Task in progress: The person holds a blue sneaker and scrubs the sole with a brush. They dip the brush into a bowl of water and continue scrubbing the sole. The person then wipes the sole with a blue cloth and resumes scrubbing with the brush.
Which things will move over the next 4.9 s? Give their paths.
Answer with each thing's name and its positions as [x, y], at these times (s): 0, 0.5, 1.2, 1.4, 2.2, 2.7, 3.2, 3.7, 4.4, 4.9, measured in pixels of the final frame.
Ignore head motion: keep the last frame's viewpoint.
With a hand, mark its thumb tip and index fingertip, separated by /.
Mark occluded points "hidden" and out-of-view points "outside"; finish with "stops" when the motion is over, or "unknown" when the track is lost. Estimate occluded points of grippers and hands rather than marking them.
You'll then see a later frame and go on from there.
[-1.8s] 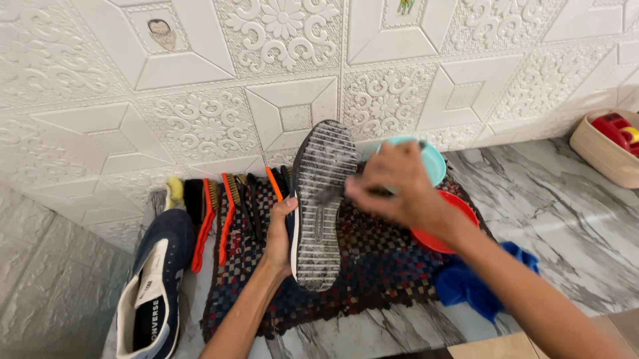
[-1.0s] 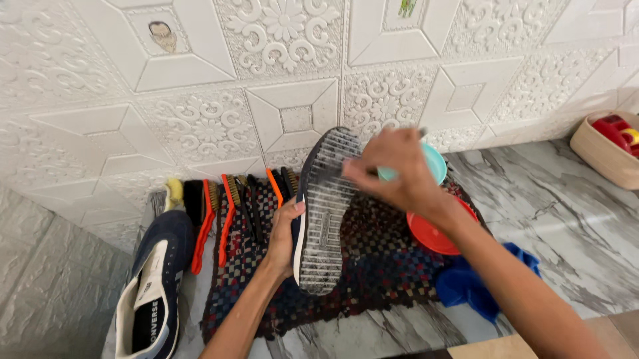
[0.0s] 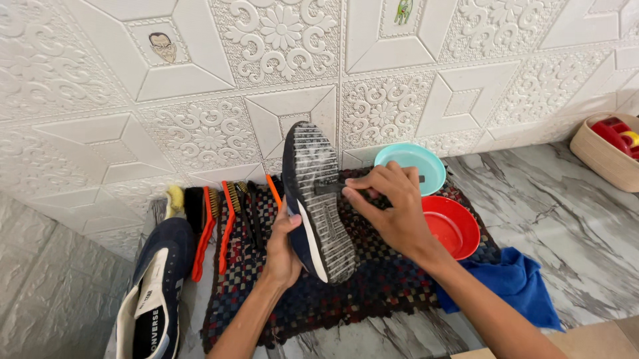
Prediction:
navy sneaker with ridged sole: [316, 202] [319, 219] [313, 226] [314, 227] [316, 236] [324, 243] [315, 239] [318, 240] [307, 238] [299, 234]
small black scrubbing brush: [351, 184] [351, 197] [345, 190] [355, 187] [357, 177] [353, 169] [364, 156] [361, 147] [328, 166] [308, 255]
left hand: [301, 215]/[298, 187] [282, 197]/[295, 183] [289, 211]/[290, 181] [294, 216]/[290, 186] [291, 214]/[293, 189] [303, 216]/[304, 185] [288, 218]/[295, 189] [287, 213]/[302, 198] [277, 207]/[293, 208] [286, 197]/[295, 213]
right hand: [348, 194]/[353, 191] [347, 205]/[350, 200] [334, 196]/[336, 194] [335, 193]/[342, 192] [338, 175]/[346, 176] [337, 175]/[345, 173] [347, 166]/[355, 164] [338, 166]/[343, 163] [312, 181]/[321, 179] [304, 265]/[311, 254]

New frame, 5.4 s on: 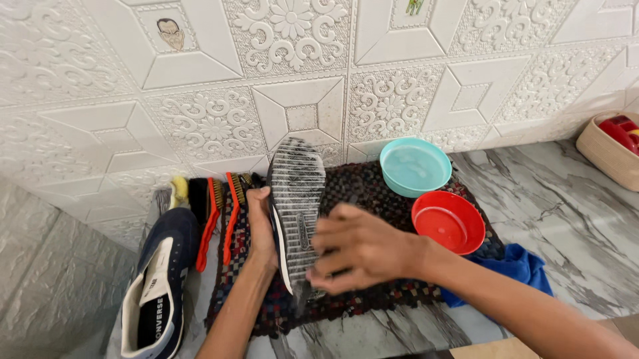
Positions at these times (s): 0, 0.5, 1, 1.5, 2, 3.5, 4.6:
navy sneaker with ridged sole: [297, 219] [287, 212] [298, 216] [266, 205] [263, 207] [285, 211] [297, 217]
small black scrubbing brush: [315, 279] [329, 273] [323, 254] [380, 231] [369, 248] [363, 214] [348, 208]
left hand: [266, 190]/[281, 198] [256, 189]/[266, 185] [278, 176]/[281, 204] [221, 210]/[239, 210] [221, 218]/[237, 215] [248, 222]/[249, 195] [260, 221]/[261, 192]
right hand: [312, 279]/[323, 271] [324, 283]/[347, 278] [315, 279]/[340, 273] [365, 246]/[372, 254] [353, 243]/[357, 249] [345, 225]/[352, 234] [333, 213]/[340, 215]

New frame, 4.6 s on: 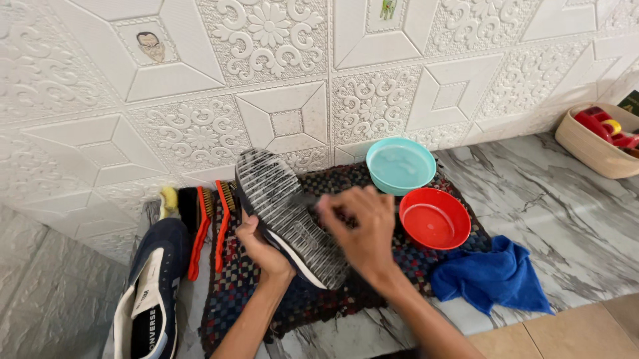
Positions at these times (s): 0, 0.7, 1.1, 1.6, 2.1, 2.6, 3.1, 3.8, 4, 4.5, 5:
navy sneaker with ridged sole: [288, 219] [293, 220] [293, 222] [296, 222] [302, 228] [308, 232] [306, 229] [310, 236] [306, 236] [304, 234] [291, 225]
small black scrubbing brush: [335, 207] [343, 189] [320, 208] [336, 179] [315, 179] [342, 155] [347, 142] [329, 165] [329, 161] [323, 192] [315, 263]
left hand: [250, 225]/[251, 196] [259, 219]/[257, 190] [264, 218]/[264, 189] [264, 218]/[263, 190] [267, 221]/[271, 198] [275, 220]/[282, 193] [273, 220]/[294, 201] [271, 211]/[288, 204] [270, 204]/[290, 203] [283, 206]/[290, 203] [255, 201]/[274, 202]
right hand: [321, 213]/[327, 215] [322, 198]/[332, 199] [307, 203]/[314, 206] [317, 183]/[323, 186] [307, 181]/[313, 184] [319, 161]/[326, 160] [328, 149]/[333, 152] [312, 183]/[316, 181] [312, 184]/[319, 186] [307, 212]/[317, 208] [314, 262]/[329, 264]

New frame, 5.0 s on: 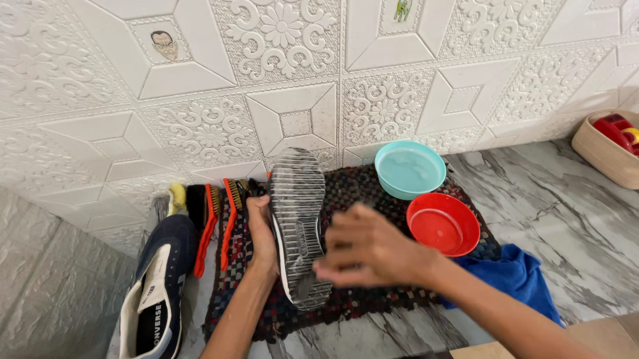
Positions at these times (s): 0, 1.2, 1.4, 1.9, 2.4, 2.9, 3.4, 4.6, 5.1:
navy sneaker with ridged sole: [299, 227] [260, 209] [259, 211] [268, 212] [276, 215] [281, 218] [279, 215] [284, 221] [289, 221]
small black scrubbing brush: [321, 267] [372, 235] [360, 276] [358, 278] [373, 234] [357, 238] [335, 256] [325, 224] [316, 225]
left hand: [264, 202]/[283, 204] [216, 229]/[236, 232] [216, 230]/[233, 234] [226, 234]/[238, 223] [234, 232]/[244, 212] [241, 227]/[248, 207] [248, 231]/[251, 203] [253, 233]/[258, 208] [256, 233]/[267, 207]
right hand: [320, 267]/[336, 269] [360, 247]/[367, 258] [348, 263]/[359, 277] [345, 267]/[350, 270] [354, 246]/[360, 255] [339, 238]/[348, 246] [324, 244]/[332, 252] [309, 218]/[319, 224] [306, 219]/[313, 224]

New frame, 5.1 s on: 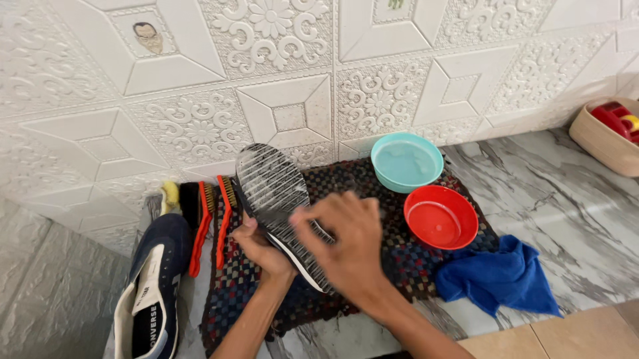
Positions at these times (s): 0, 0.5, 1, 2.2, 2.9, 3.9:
navy sneaker with ridged sole: [283, 217] [292, 218] [304, 230] [305, 233] [231, 206] [275, 220]
small black scrubbing brush: [310, 221] [332, 176] [335, 176] [376, 130] [316, 166] hidden
left hand: [249, 231]/[260, 203] [254, 227]/[261, 202] [263, 209]/[281, 204] [265, 211]/[283, 205] [183, 200]/[199, 188] [230, 201]/[249, 190]
right hand: [299, 215]/[307, 221] [314, 189]/[323, 197] [311, 181]/[323, 183] [353, 145]/[357, 141] [334, 178]/[331, 175] [458, 225]/[466, 215]

